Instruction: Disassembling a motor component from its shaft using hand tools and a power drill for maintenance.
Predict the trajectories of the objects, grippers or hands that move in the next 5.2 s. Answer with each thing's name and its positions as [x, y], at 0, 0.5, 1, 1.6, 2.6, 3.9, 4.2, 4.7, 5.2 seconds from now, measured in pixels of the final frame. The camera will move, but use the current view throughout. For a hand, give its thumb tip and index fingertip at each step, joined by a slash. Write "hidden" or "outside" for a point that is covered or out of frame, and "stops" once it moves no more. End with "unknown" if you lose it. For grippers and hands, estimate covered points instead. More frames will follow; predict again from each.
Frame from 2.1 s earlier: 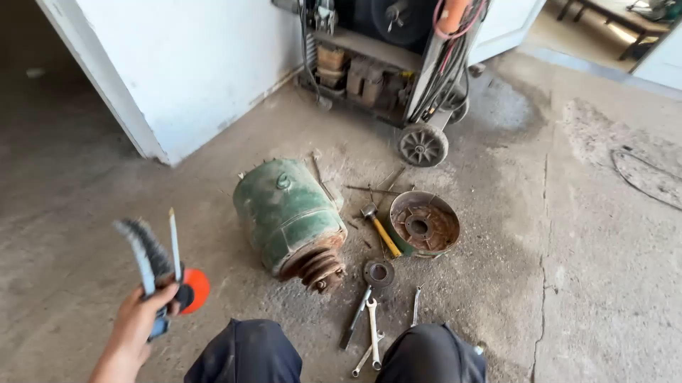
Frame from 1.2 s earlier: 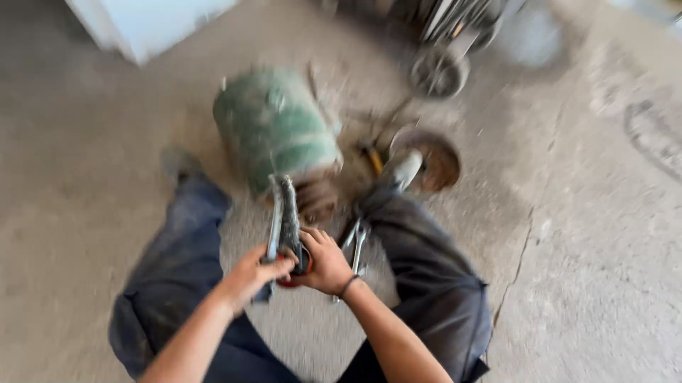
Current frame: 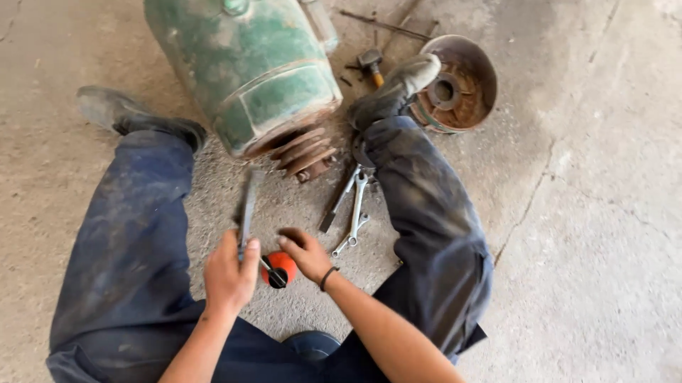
wire brush with blue-grey handle: [247, 216] [325, 217] [325, 174] [306, 171] [308, 177] [309, 177] [297, 183] [302, 187] [278, 240]
left hand: [256, 244]/[251, 248] [299, 269]/[290, 236] [234, 257]/[236, 240] [238, 258]/[241, 241] [240, 270]/[242, 253] [244, 273]/[243, 257] [247, 271]/[246, 258] [245, 262]/[245, 250] [245, 257]/[244, 244]
right hand: [283, 253]/[278, 241] [319, 211]/[307, 212] [333, 185]/[321, 192] [317, 185]/[304, 192] [317, 189]/[305, 196] [318, 186]/[306, 194] [312, 191]/[300, 200] [309, 213]/[305, 226] [287, 246]/[293, 256]

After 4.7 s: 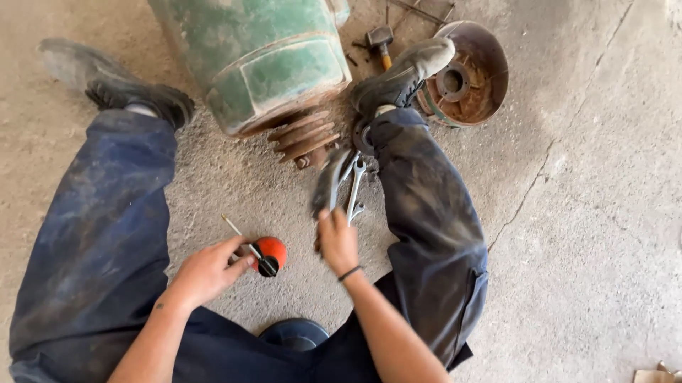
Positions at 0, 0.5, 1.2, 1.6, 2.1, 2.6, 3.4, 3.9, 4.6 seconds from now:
wire brush with blue-grey handle: [328, 197] [289, 237] [308, 208] [293, 247] [290, 232] [298, 275] stops
red oil can with long spout: [269, 254] [269, 254] [262, 271] [263, 272] [214, 251] [210, 266] [216, 264] stops
large silver combination wrench: [355, 191] [355, 191] [355, 191] [355, 191] [355, 191] [359, 189] [359, 191] [359, 182] [374, 192]
medium silver combination wrench: [354, 213] [354, 213] [354, 213] [354, 213] [354, 213] [354, 213] [349, 220] [349, 209] [332, 229]
left hand: [252, 261]/[251, 246] [253, 256]/[250, 240] [257, 261]/[236, 270] [252, 247]/[246, 255] [214, 220]/[210, 230] [204, 239]/[186, 242] [288, 281]/[282, 250] [323, 360]/[328, 314] [316, 192]/[314, 192]
right hand: [320, 210]/[314, 222] [289, 236]/[294, 245] [302, 226]/[305, 231] [289, 248]/[293, 249] [301, 235]/[308, 243] [336, 217]/[345, 217] [337, 220]/[363, 215] [338, 213]/[346, 218] [350, 204]/[346, 210]

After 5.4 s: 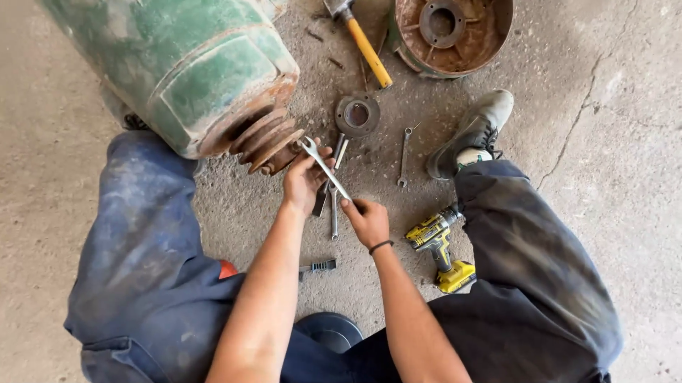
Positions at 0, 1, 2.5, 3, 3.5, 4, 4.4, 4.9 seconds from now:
large silver combination wrench: [328, 173] [330, 151] [338, 120] [326, 159] [323, 166] [322, 155] stops
hammer with yellow handle: [360, 40] [360, 40] [370, 41] [390, 88] [393, 235] [364, 205] [401, 169] [377, 204]
left hand: [312, 161]/[317, 143] [314, 148]/[315, 137] [331, 140]/[341, 151] [317, 144]/[328, 152] [314, 144]/[326, 150] [320, 139]/[335, 165] [331, 142]/[344, 163] [330, 142]/[341, 164]
right hand: [344, 201]/[347, 205] [344, 172]/[356, 173] [377, 67]/[387, 54] [409, 159]/[412, 163] [405, 264]/[408, 250] [371, 243]/[385, 232] [399, 198]/[417, 197] [382, 244]/[397, 229]

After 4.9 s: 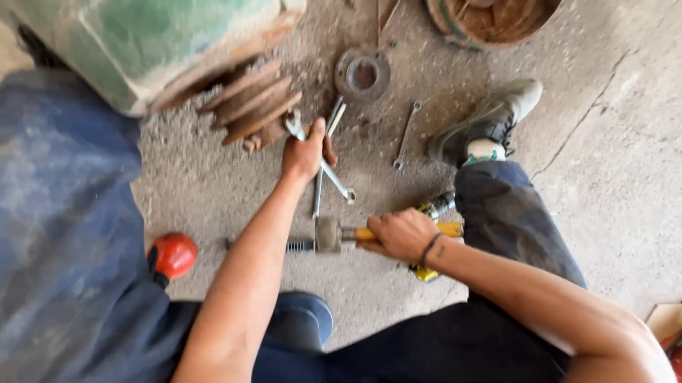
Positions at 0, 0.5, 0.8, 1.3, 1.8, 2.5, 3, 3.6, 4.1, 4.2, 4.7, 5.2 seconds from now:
large silver combination wrench: [321, 159] [317, 162] [321, 157] [321, 155] [318, 143] [342, 130] [319, 160] [317, 172] [318, 169] [318, 169] [312, 167] [312, 168]
hammer with yellow handle: [378, 234] [384, 268] [390, 220] [399, 230] [413, 221] [411, 254] [424, 246] [415, 273] [412, 273] [412, 273] [403, 299] [312, 369]
left hand: [321, 124]/[332, 154] [314, 126]/[327, 144] [320, 126]/[331, 142] [318, 123]/[332, 140] [325, 140]/[331, 139] [337, 108]/[362, 129] [328, 159]/[336, 151] [310, 165]/[330, 162] [310, 159]/[329, 156] [311, 155]/[330, 154] [304, 136]/[322, 141] [302, 123]/[324, 148]
right hand: [366, 253]/[384, 236] [379, 271]/[389, 253] [384, 240]/[396, 228] [389, 239]/[404, 222] [404, 227]/[417, 210] [413, 254]/[428, 243] [415, 246]/[431, 232] [409, 262]/[427, 244] [408, 264]/[425, 249] [406, 264]/[424, 249] [403, 284]/[423, 268] [349, 313]/[370, 308]

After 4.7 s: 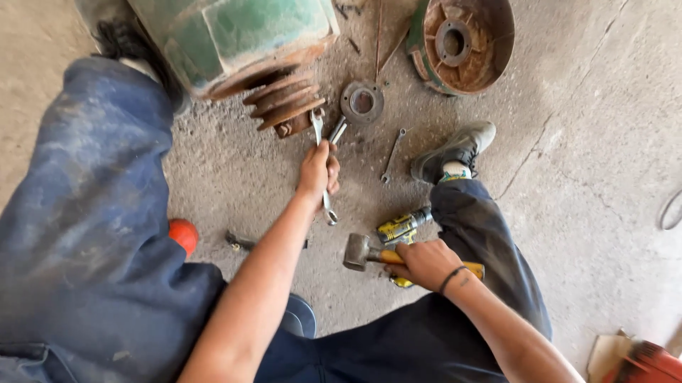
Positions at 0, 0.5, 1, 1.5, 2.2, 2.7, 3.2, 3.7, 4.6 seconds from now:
large silver combination wrench: [324, 168] [325, 168] [330, 166] [332, 169] [333, 169] [335, 160] [321, 192] [324, 175] [327, 156]
hammer with yellow handle: [403, 260] [368, 256] [364, 249] [371, 270] [393, 239] [395, 215] [348, 222] stops
left hand: [321, 142]/[334, 148] [322, 130]/[336, 152] [327, 129]/[338, 151] [331, 132]/[338, 160] [331, 133]/[340, 152] [330, 136]/[343, 150] [333, 164]/[338, 179] [338, 149]/[336, 152] [331, 134]/[334, 145]
right hand: [393, 273]/[408, 261] [362, 268]/[377, 268] [357, 271]/[377, 266] [369, 284]/[391, 277] [379, 257]/[390, 246] [385, 238]/[397, 224] [335, 219]/[346, 210] [324, 191]/[318, 193] [325, 194]/[333, 171]

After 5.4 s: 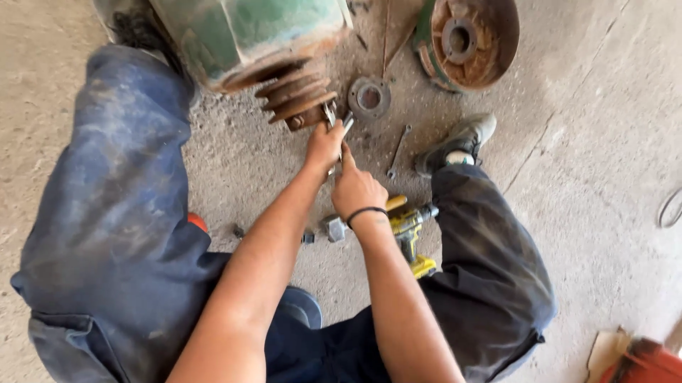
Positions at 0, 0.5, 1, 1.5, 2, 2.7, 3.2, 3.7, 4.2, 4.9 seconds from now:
large silver combination wrench: [339, 144] [335, 145] [347, 144] [354, 140] [357, 152] [348, 126] [329, 116] [367, 149] [365, 141] [354, 154]
left hand: [342, 126]/[341, 131] [335, 131]/[343, 141] [341, 131]/[345, 133] [344, 134]/[346, 133] [345, 132]/[341, 132] [336, 119]/[345, 115] [329, 110]/[349, 107] [357, 123]/[359, 119] [354, 129]/[357, 132] [353, 142]/[353, 147]
right hand: [339, 178]/[343, 150] [346, 173]/[346, 155] [352, 156]/[353, 149] [361, 154]/[364, 150] [369, 177]/[373, 177] [362, 150]/[370, 156] [340, 138]/[347, 149] [375, 164]/[383, 161] [374, 152]/[372, 143] [359, 177]/[362, 177]

